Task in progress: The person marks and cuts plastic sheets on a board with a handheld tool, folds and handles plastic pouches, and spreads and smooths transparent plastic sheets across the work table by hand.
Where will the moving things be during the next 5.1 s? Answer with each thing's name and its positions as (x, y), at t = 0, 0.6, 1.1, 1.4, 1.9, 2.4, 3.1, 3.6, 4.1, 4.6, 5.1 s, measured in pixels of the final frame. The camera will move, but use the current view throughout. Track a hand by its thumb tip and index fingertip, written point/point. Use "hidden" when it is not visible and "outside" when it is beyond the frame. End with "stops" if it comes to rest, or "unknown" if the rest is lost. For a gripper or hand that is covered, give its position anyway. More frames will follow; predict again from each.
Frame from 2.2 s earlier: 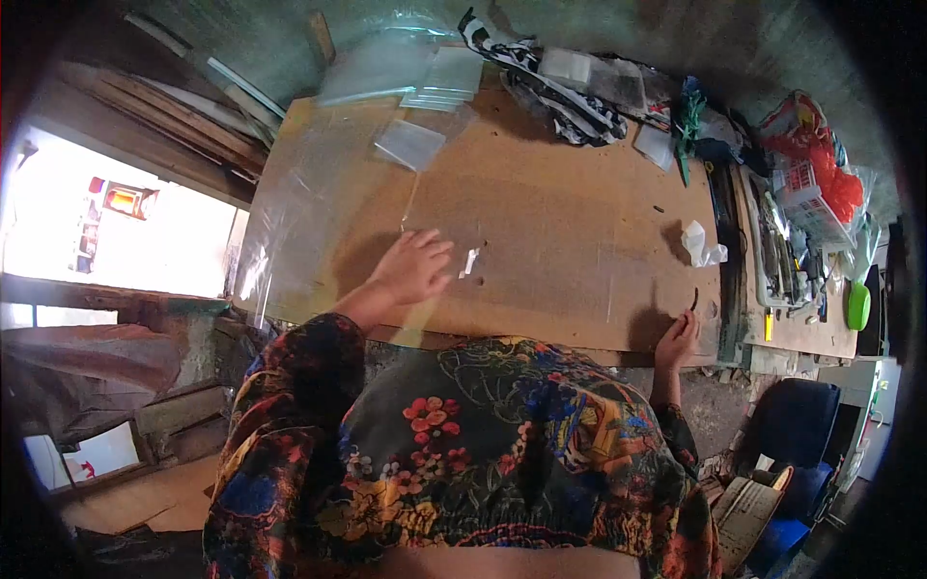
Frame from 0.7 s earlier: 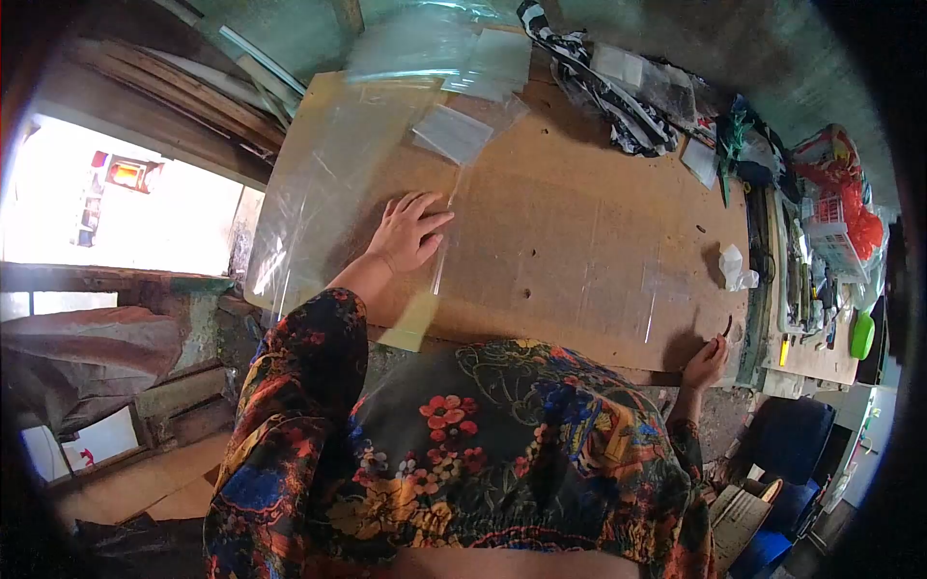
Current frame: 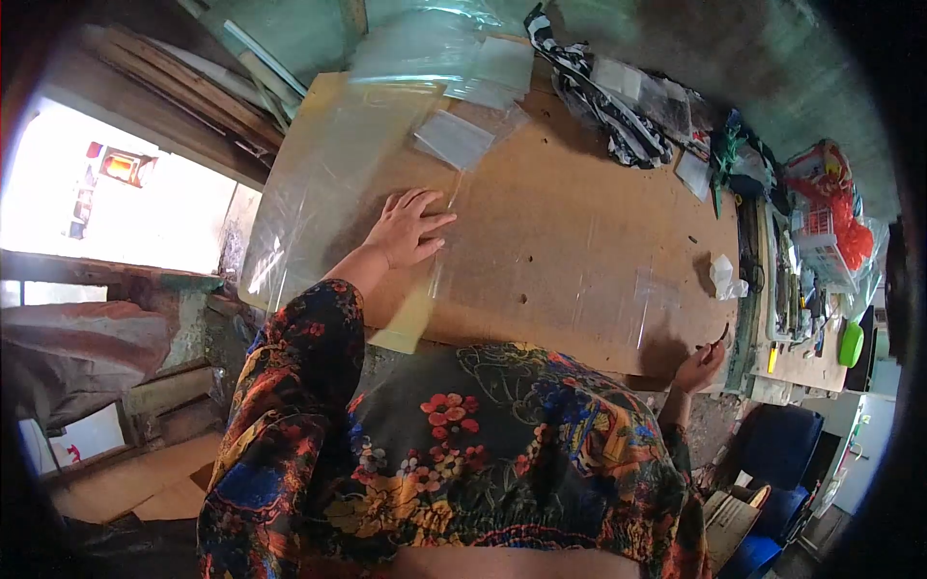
curved black cutting tool: (720, 339) (481, 232) (468, 229) (468, 228) (581, 229) (729, 335) (744, 350) (729, 350) stops
large clear plastic sheet: (536, 278) (536, 268) (536, 268) (536, 268) (536, 268) (536, 268) (536, 268) (552, 284) (583, 289) (458, 270) (327, 184)
right hand: (707, 343)/(714, 339) (498, 240)/(493, 226) (486, 238)/(476, 227) (483, 238)/(475, 228) (582, 249)/(587, 234) (716, 351)/(727, 342) (735, 357)/(744, 350) (722, 356)/(728, 349) (647, 331)/(672, 294) (579, 223)/(578, 224) (408, 78)/(408, 74)

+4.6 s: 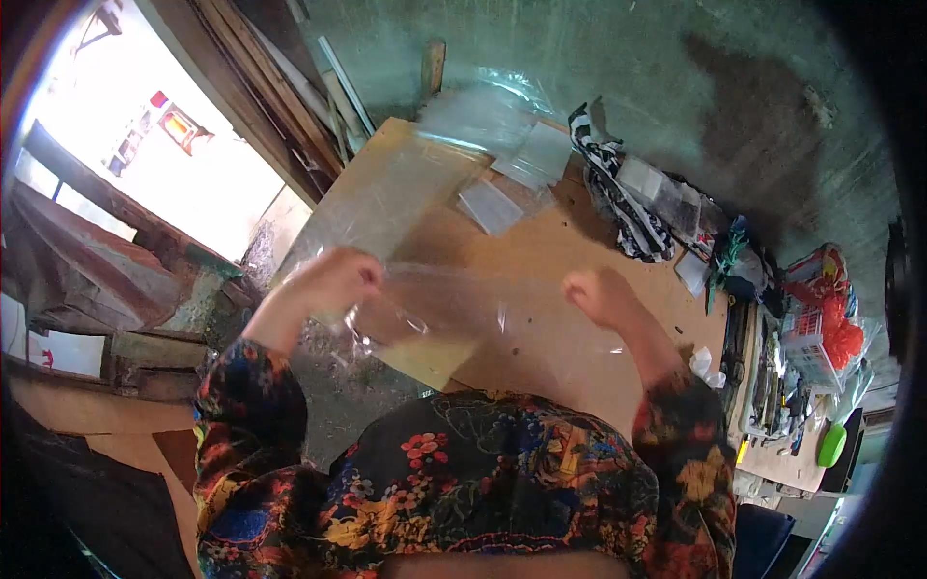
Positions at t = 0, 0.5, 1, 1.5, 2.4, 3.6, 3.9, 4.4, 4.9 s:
large clear plastic sheet: (466, 311) (383, 220) (401, 218) (382, 213) stops
large clear plastic sheet: hidden hidden hidden hidden (626, 300) (620, 332) (562, 320) (550, 355) (537, 353)
folded clear plastic sheeting: (491, 206) (491, 206) (507, 209) (541, 281) (525, 256) (492, 204) stops
left hand: (373, 288)/(371, 284) (298, 223)/(306, 212) (365, 285)/(368, 262) (456, 290)/(455, 263) (483, 197)/(475, 205) (602, 322)/(609, 310) (564, 259)/(559, 255) (536, 339)/(549, 308) (519, 332)/(537, 297)
right hand: (571, 293)/(571, 294) (464, 146)/(464, 143) (504, 238)/(515, 221) (567, 264)/(562, 261) (716, 349)/(712, 364) (728, 353)/(718, 368) (673, 361)/(666, 370) (637, 370)/(658, 361) (652, 308)/(664, 292)

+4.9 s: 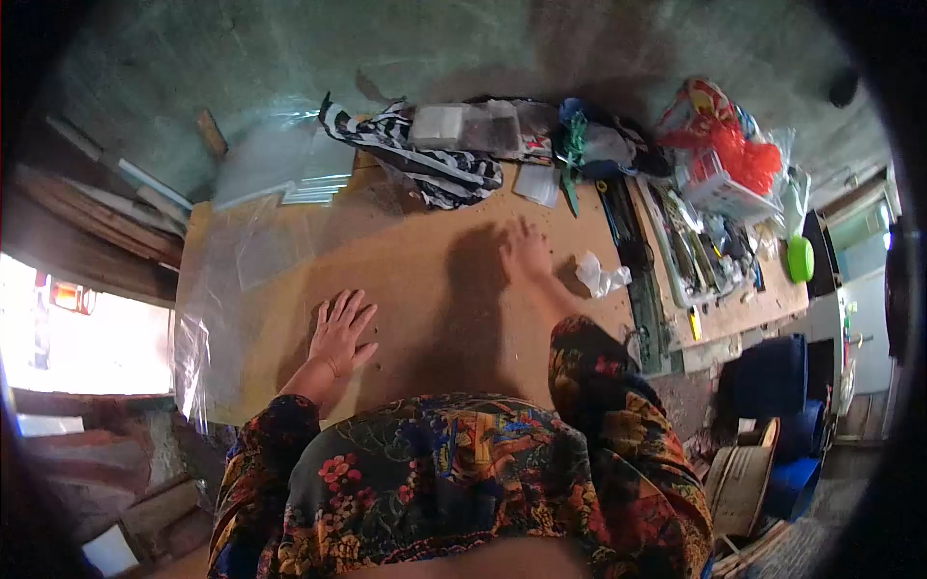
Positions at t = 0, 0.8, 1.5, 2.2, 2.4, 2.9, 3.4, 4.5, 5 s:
small stack of clear plastic pouches: hidden (538, 185) (532, 297) (505, 307) (516, 278) (515, 277) (527, 285) (517, 265) (524, 265)
small clear plastic piece: hidden hidden hidden hidden hidden hidden hidden (562, 281) (533, 304)
right hand: (503, 246)/(509, 223) (558, 175)/(558, 174) (571, 310)/(571, 306) (583, 323)/(585, 324) (606, 313)/(607, 313) (548, 328)/(560, 311) (540, 294)/(550, 291) (581, 287)/(580, 289) (550, 303)/(551, 298)

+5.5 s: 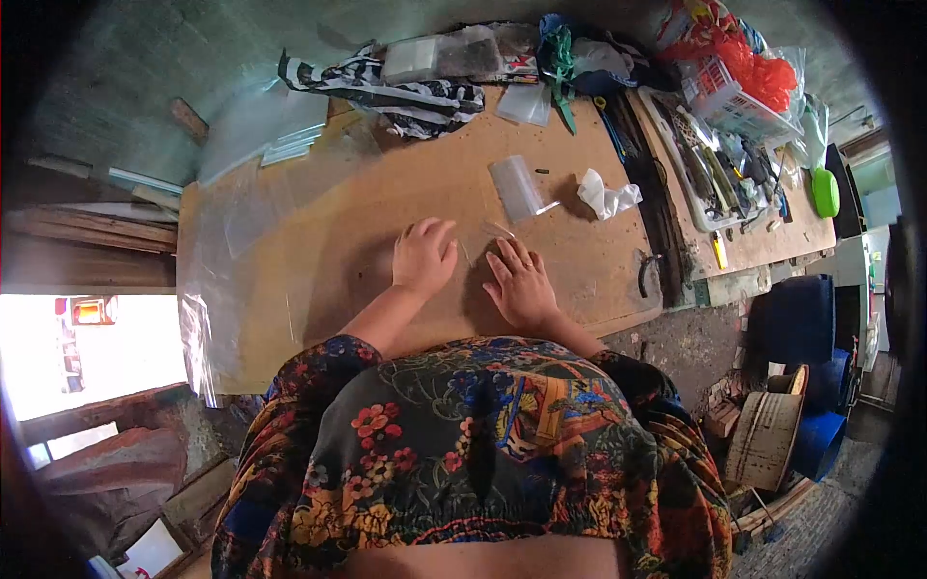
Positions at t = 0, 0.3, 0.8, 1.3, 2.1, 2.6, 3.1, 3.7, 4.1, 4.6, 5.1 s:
curved black cutting tool: (642, 274) (642, 274) (642, 274) (642, 274) (642, 274) (642, 274) (653, 270) (507, 247) (503, 246) (641, 236) (651, 265)
left hand: (451, 242)/(446, 227) (472, 256)/(475, 229) (474, 252)/(477, 222) unknown
right hand: (489, 284)/(494, 253) (504, 285)/(507, 258) (497, 280)/(499, 246) (498, 280)/(500, 247) (540, 235)/(549, 224) (547, 230)/(556, 229) (647, 274)/(654, 281) (517, 254)/(525, 253) (514, 253)/(521, 253) (634, 245)/(632, 241) (655, 273)/(655, 266)

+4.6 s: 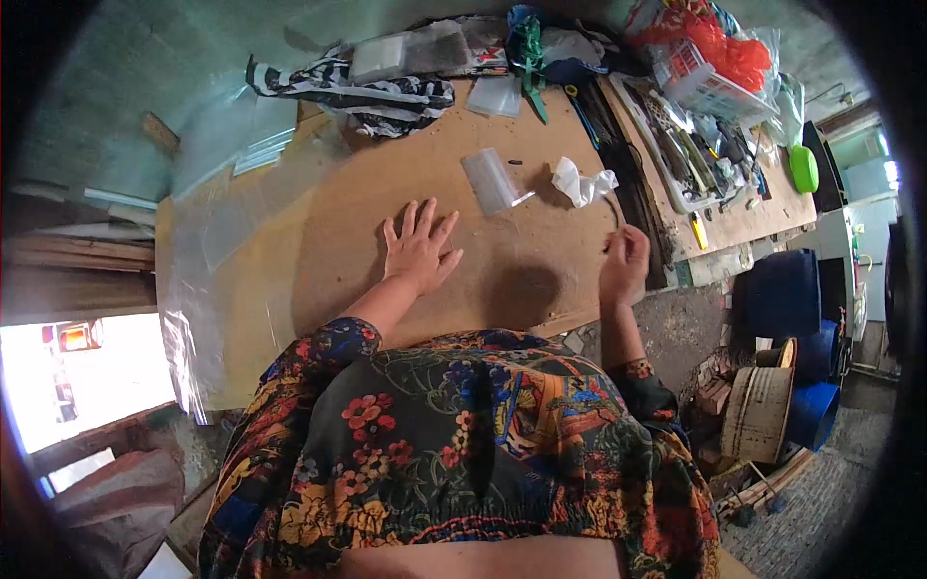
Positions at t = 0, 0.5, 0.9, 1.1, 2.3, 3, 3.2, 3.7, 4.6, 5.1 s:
curved black cutting tool: (620, 221) (633, 249) (633, 251) (628, 249) (399, 265) (290, 297) (276, 297) (267, 295) (257, 294) (409, 269)
large clear plastic sheet: (420, 279) (420, 279) (441, 281) (437, 281) (367, 274) (380, 275) stops
left hand: (454, 252)/(452, 213) (461, 266)/(465, 231) (528, 291)/(537, 277) (506, 271)/(510, 261) (262, 300)/(263, 281) (270, 301)/(270, 278) (268, 302)/(269, 277) (267, 303)/(266, 277) stops
right hand: (612, 231)/(610, 227) (635, 257)/(635, 250) (630, 254)/(633, 247) (630, 252)/(633, 245) (423, 286)/(422, 268) (316, 307)/(313, 290) (303, 305)/(298, 291) (291, 301)/(285, 289) (279, 298)/(275, 288) (430, 284)/(435, 266)

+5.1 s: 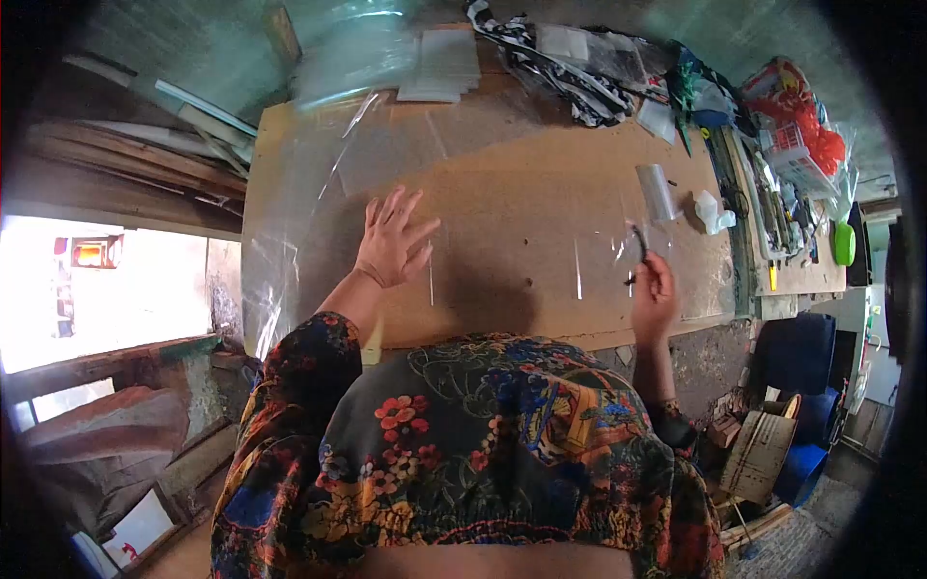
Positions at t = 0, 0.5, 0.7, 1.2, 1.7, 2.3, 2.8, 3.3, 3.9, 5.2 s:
curved black cutting tool: (643, 250) (730, 285) (728, 283) hidden hidden hidden hidden hidden hidden hidden
large clear plastic sheet: (510, 243) (510, 243) (527, 256) (525, 250) (472, 269) (315, 225) (319, 202) (319, 212) stops
folded clear plastic sheeting: (411, 145) (411, 145) (411, 145) (411, 145) (411, 145) (411, 145) (444, 161) (478, 220) (532, 235) (552, 165)
left hand: (427, 250)/(433, 222) (500, 306)/(510, 269) (512, 297)/(518, 275) (518, 256)/(519, 246) (413, 298)/(414, 288) (246, 275)/(246, 260) (325, 285)/(321, 274) (412, 249)/(429, 259) (513, 217)/(554, 231) (339, 154)/(325, 154)
right hand: (640, 267)/(645, 254) (726, 291)/(730, 290) (722, 284)/(729, 284) (706, 257)/(721, 244) (556, 237)/(549, 236) (357, 118)/(351, 110) (456, 177)/(443, 147) (489, 244)/(482, 232) (558, 281)/(550, 252) (758, 200)/(753, 203)

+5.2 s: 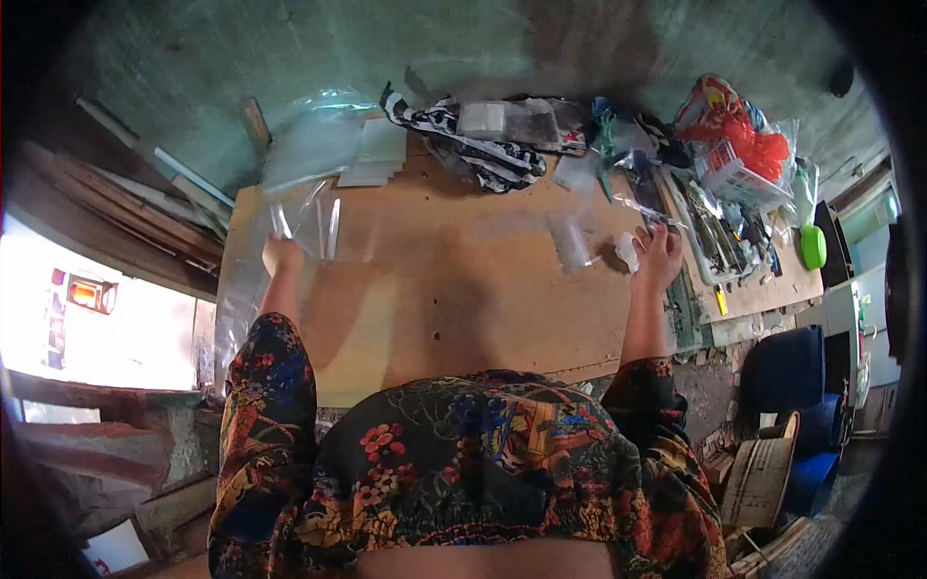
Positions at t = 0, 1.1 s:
folded clear plastic sheeting: (456, 232) (477, 299)
left hand: (288, 233)/(279, 232) (433, 262)/(423, 257)
right hand: (661, 223)/(660, 229) (586, 257)/(585, 263)

